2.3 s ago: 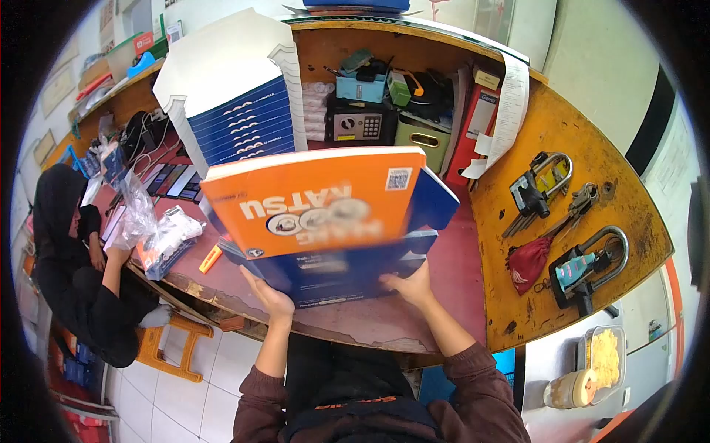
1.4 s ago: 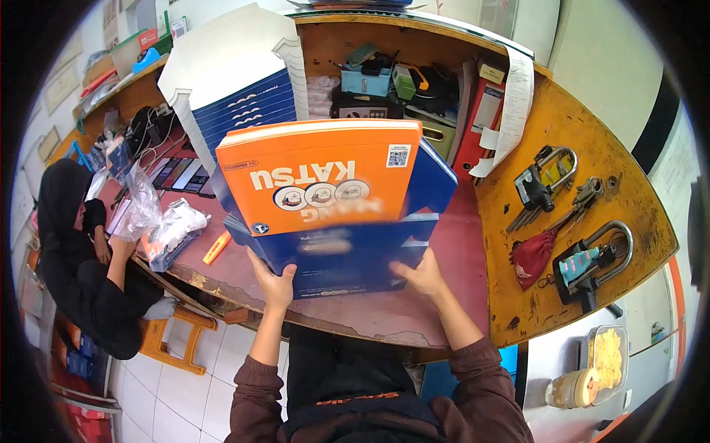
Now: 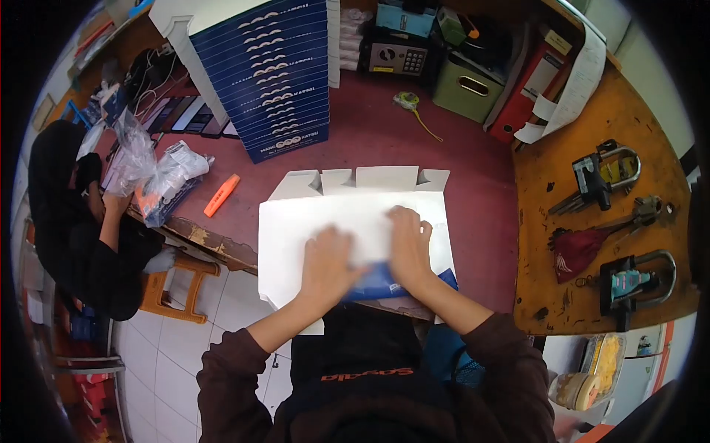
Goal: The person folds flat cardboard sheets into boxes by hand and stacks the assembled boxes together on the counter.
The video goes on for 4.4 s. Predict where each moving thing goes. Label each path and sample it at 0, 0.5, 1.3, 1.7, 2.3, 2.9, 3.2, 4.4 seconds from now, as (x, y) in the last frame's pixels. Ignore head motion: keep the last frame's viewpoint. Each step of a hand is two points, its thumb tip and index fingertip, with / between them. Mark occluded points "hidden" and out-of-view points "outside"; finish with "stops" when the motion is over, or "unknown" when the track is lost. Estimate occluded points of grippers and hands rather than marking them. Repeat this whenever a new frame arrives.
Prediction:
stack of flat cardboard box blanks: (353, 238) (365, 246) (363, 234) (351, 233) (343, 229) (335, 233) (345, 233) (335, 229)
left hand: (363, 264)/(348, 239) (386, 310)/(379, 289) (387, 281)/(368, 268) (376, 286)/(366, 276) (376, 291)/(370, 279) (382, 296)/(367, 284) (370, 300)/(366, 293) (367, 287)/(361, 268)
right hand: (391, 234)/(388, 217) (422, 317)/(438, 269) (433, 305)/(447, 281) (437, 238)/(440, 241) (427, 213)/(433, 194) (425, 209)/(418, 211) (439, 295)/(445, 276) (409, 224)/(417, 195)

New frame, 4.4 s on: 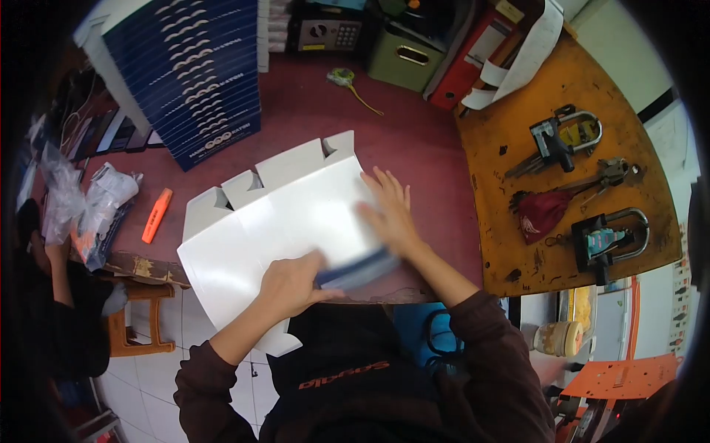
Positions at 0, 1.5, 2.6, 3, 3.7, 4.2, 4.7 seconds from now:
stack of flat cardboard box blanks: (286, 230) (330, 233) (339, 225) (360, 241) (475, 251) (449, 228) (453, 214)
left hand: (335, 287)/(323, 266) (326, 333)/(303, 303) (294, 257)/(269, 220) (303, 259)/(284, 222) (335, 323)/(301, 270) (206, 246)/(201, 47) (176, 252)/(148, 82)
right hand: (365, 210)/(369, 176) (369, 233)/(388, 249) (362, 237)/(368, 221) (399, 292)/(409, 259) (524, 248)/(558, 222) (497, 204)/(511, 116) (533, 206)/(541, 115)

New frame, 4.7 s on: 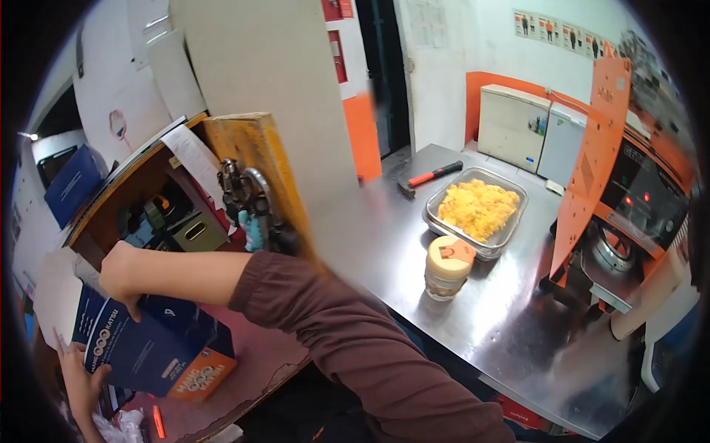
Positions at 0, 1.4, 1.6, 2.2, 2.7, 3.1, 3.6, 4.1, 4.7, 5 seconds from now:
stack of flat cardboard box blanks: (161, 338) (201, 374) (197, 375) (190, 402) (201, 351) (185, 366) (199, 378) (174, 362) (165, 341) (186, 356)
left hand: (107, 383)/(89, 359) (221, 397)/(207, 393) (232, 410)/(217, 405) (175, 423)/(182, 422) (172, 441)/(159, 401) (174, 405)/(172, 409) (192, 407)/(182, 417) (158, 395)/(156, 397) (164, 385)/(156, 376) (172, 384)/(177, 391)
right hand: (142, 321)/(128, 291) (214, 383)/(200, 367) (215, 384)/(208, 380) (234, 379)/(223, 373) (235, 323)/(236, 321) (226, 354)/(227, 341) (223, 355)/(245, 346) (230, 366)/(216, 346) (216, 332)/(221, 326) (211, 332)/(221, 320)

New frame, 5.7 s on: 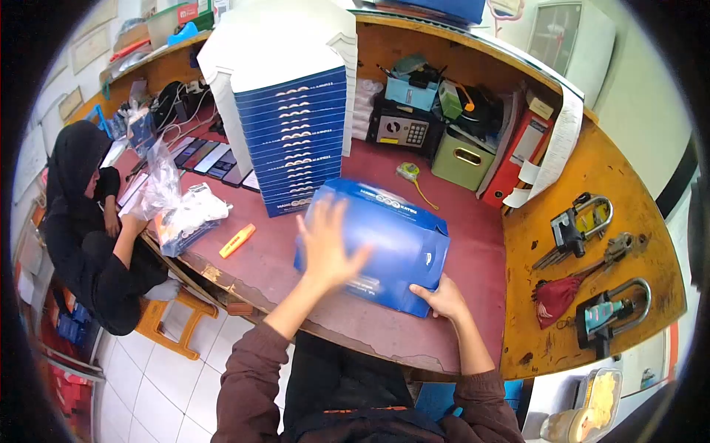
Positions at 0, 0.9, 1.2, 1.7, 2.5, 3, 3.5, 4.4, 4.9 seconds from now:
stack of flat cardboard box blanks: (375, 244) (437, 260) (439, 250) (430, 246) (435, 246) (442, 255) (468, 260) stops
blue and orange cardboard box: hidden hidden hidden hidden hidden (434, 240) (387, 213) (402, 251) (402, 273)
left hand: (367, 243)/(346, 205) (365, 206)/(369, 195) (415, 304)/(420, 276) (438, 388)/(448, 367) (238, 108)/(239, 86) (426, 307)/(423, 281) (374, 253)/(375, 232) (370, 299)/(358, 251) (314, 257)/(341, 253)
right hand: (411, 291)/(428, 281) (443, 318)/(439, 308) (485, 280)/(511, 256) (482, 278)/(505, 251) (485, 279)/(515, 258) (464, 291)/(482, 267) (406, 300)/(403, 288) (448, 321)/(478, 287) (410, 324)/(408, 302)

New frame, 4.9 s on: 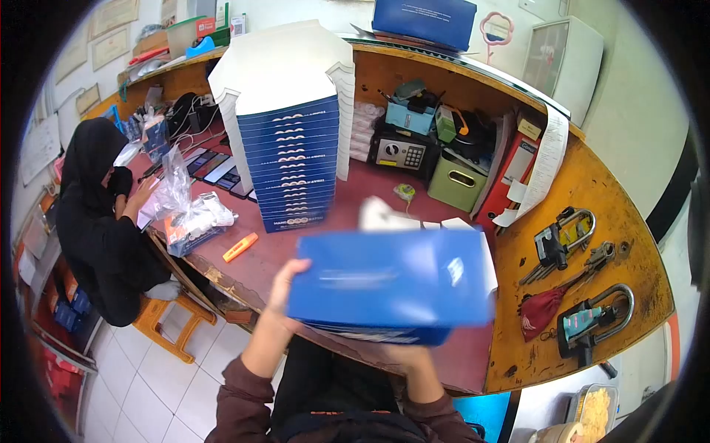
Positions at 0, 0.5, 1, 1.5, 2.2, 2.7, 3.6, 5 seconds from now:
stack of flat cardboard box blanks: (449, 230) (449, 230) (449, 230) (449, 230) (449, 230) (449, 230) (414, 267) (494, 260)
blue and orange cardboard box: (388, 282) (345, 259) (385, 274) (373, 250) (370, 258) (332, 268) (302, 245) (302, 245)
blue and orange cardboard box: hidden hidden hidden hidden hidden hidden (417, 259) (387, 249)
left hand: (305, 257)/(330, 258) (339, 323)/(354, 305) (365, 282)/(349, 258) (352, 284)/(336, 253) (342, 284)/(342, 278) (304, 291)/(289, 265) (403, 309)/(410, 287) (421, 296)/(422, 270)
right hand: (389, 324)/(389, 304) (414, 292)/(402, 279) (373, 289)/(384, 273) (406, 288)/(415, 286) (379, 292)/(397, 263) (306, 305)/(313, 268) (431, 297)/(450, 264) (458, 295)/(469, 296)

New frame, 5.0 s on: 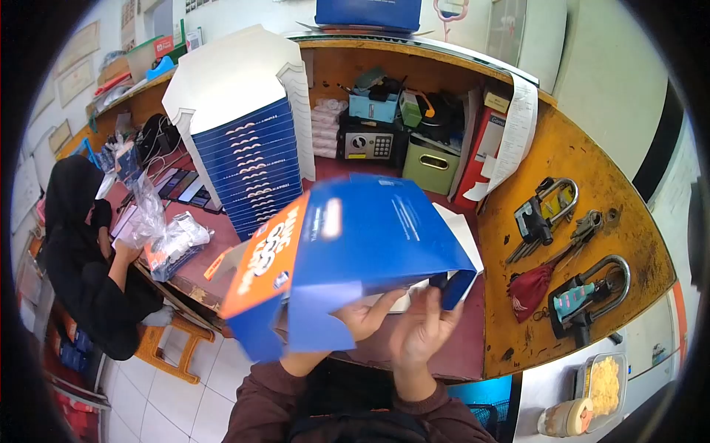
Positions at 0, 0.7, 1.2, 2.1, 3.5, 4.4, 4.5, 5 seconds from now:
blue and orange cardboard box: (349, 249) (326, 249) (350, 247) (415, 270) (407, 234) (381, 267) (389, 269) (377, 276)
left hand: (393, 294)/(389, 267) (359, 279)/(353, 255) (370, 284)/(370, 262) (327, 246)/(357, 239) (365, 282)/(364, 257) (366, 282)/(376, 307) (361, 296)/(373, 322) (351, 296)/(349, 307)
right hand: (431, 289)/(444, 289) (412, 290)/(415, 272) (407, 288)/(410, 274) (402, 308)/(392, 283) (446, 283)/(457, 271) (386, 282)/(389, 263) (404, 275)/(409, 258) (393, 287)/(406, 260)

